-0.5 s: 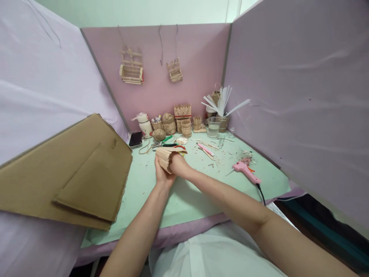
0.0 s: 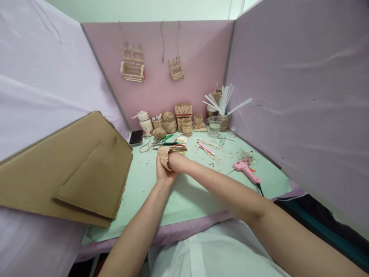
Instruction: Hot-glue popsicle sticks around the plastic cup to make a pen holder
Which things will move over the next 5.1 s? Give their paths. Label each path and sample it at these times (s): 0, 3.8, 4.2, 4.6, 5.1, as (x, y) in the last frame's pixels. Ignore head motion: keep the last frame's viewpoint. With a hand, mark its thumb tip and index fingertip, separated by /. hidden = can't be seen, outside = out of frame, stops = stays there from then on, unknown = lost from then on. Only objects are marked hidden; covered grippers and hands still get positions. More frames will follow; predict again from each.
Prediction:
plastic cup covered with popsicle sticks: (167, 155) (177, 157) (172, 156) stops

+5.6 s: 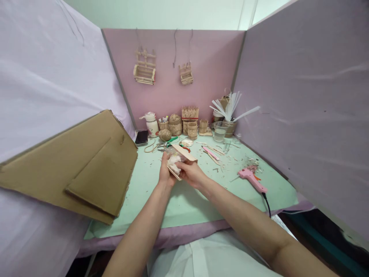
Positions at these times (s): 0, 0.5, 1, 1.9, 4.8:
plastic cup covered with popsicle sticks: (180, 159) (179, 162) (166, 157) (178, 160) (172, 161)
white tissue: (174, 162) (174, 166) (197, 166) (187, 160) hidden
left hand: (166, 150)/(176, 151) (167, 151)/(177, 152) (150, 154)/(162, 154) (164, 153)/(180, 152) (166, 154)/(175, 154)
right hand: (175, 161)/(174, 155) (178, 175)/(178, 172) (199, 167)/(200, 162) (187, 164)/(184, 157) unknown

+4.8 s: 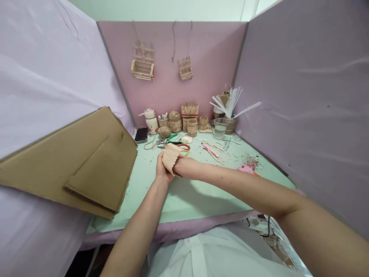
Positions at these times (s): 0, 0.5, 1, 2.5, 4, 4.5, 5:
plastic cup covered with popsicle sticks: (171, 158) (172, 158) (174, 161) (174, 160) (195, 163) stops

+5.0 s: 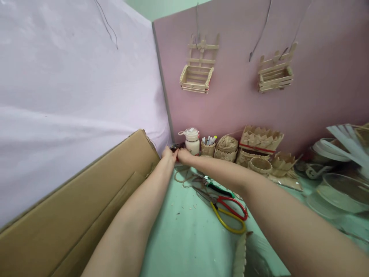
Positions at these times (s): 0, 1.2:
right hand: (174, 160)/(175, 155) (218, 142)/(221, 145)

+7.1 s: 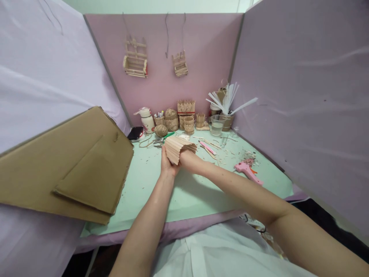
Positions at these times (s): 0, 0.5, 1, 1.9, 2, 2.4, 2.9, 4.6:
plastic cup covered with popsicle sticks: (178, 149) (174, 148) (180, 149) (183, 148) (183, 149) (179, 149) (173, 149) (187, 152)
white tissue: hidden (181, 156) (179, 154) (176, 150) (176, 150) (173, 150) (183, 154) (175, 150)
left hand: (164, 145)/(174, 142) (162, 145)/(175, 142) (165, 145)/(176, 143) (168, 145)/(175, 147) (166, 144)/(175, 148) (166, 145)/(177, 144) (157, 145)/(170, 141) (173, 146)/(182, 144)
right hand: (178, 158)/(178, 160) (185, 158)/(182, 162) unknown

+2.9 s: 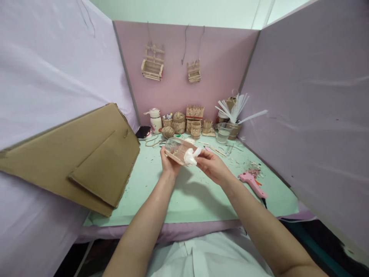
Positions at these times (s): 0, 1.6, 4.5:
plastic cup covered with popsicle sticks: (179, 151) (193, 155) (191, 157)
white tissue: (191, 156) (181, 152) hidden
left hand: (164, 145)/(177, 143) (181, 148)/(189, 146) (176, 148)/(190, 150)
right hand: (193, 159)/(191, 156) (181, 152)/(179, 151) (182, 157)/(178, 153)

